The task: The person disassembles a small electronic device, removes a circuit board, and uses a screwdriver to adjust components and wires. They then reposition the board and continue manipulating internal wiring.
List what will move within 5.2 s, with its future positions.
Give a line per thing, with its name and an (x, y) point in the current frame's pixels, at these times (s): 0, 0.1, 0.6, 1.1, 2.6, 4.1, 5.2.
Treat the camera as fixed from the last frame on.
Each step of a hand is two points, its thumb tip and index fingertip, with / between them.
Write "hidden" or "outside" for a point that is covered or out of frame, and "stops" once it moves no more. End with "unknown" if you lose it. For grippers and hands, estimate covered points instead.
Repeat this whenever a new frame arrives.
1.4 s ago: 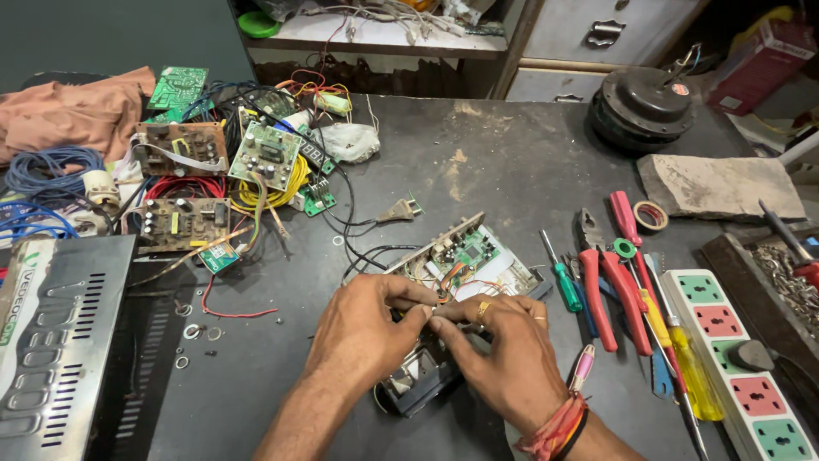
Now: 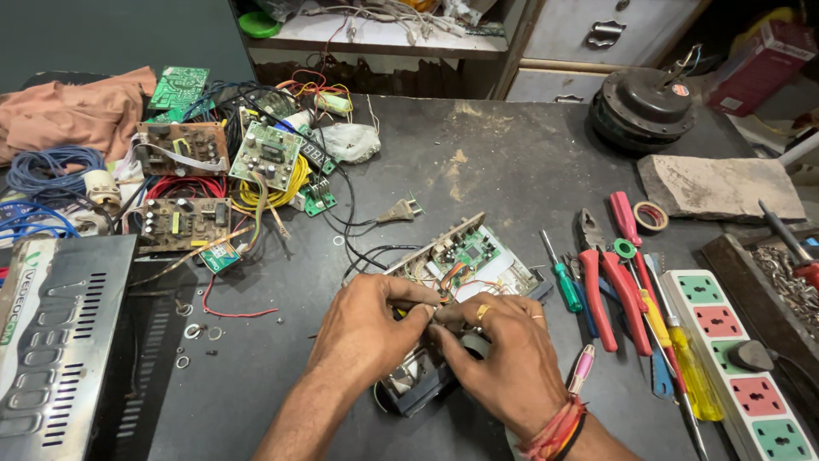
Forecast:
right hand: (439, 337)/(442, 319) (440, 332)/(441, 317) (444, 326)/(446, 315) (465, 330)/(472, 315) (500, 358)/(499, 339) (523, 324)/(532, 301) (519, 326)/(527, 302)

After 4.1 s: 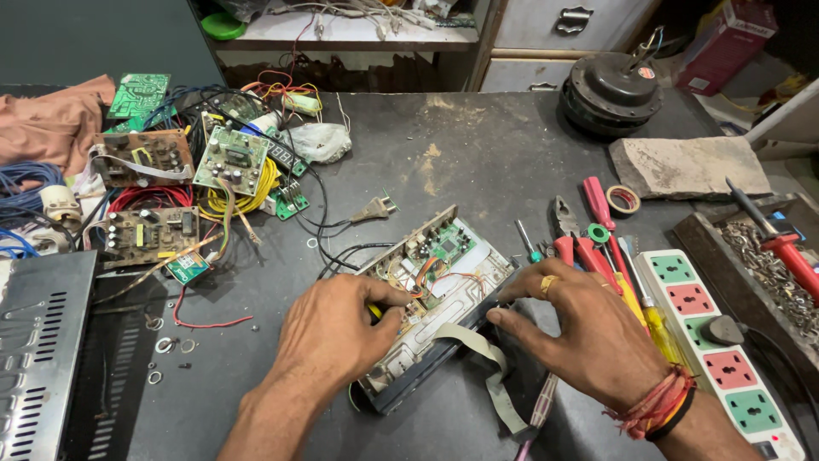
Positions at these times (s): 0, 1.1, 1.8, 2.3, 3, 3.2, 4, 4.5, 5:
red-handled soldering iron: (781, 243) (781, 243) (781, 243) outside (781, 189) (759, 178) (715, 193) (713, 194) (711, 182)
short yellow wire: (375, 311) (373, 311) (352, 322) (369, 306) (378, 300) (384, 294) (374, 303) stops
left hand: (396, 317)/(400, 300) (400, 315)/(400, 299) (373, 326)/(378, 308) (397, 308)/(400, 293) (414, 298)/(415, 279) (414, 297)/(415, 278) (397, 306)/(402, 288) stops
right hand: (491, 319)/(501, 295) (487, 322)/(496, 297) (747, 203)/(724, 220) (818, 236)/(805, 229) (732, 192)/(737, 200) (720, 189)/(730, 202) (694, 194)/(686, 210) (694, 197)/(703, 213) (686, 181)/(695, 205)

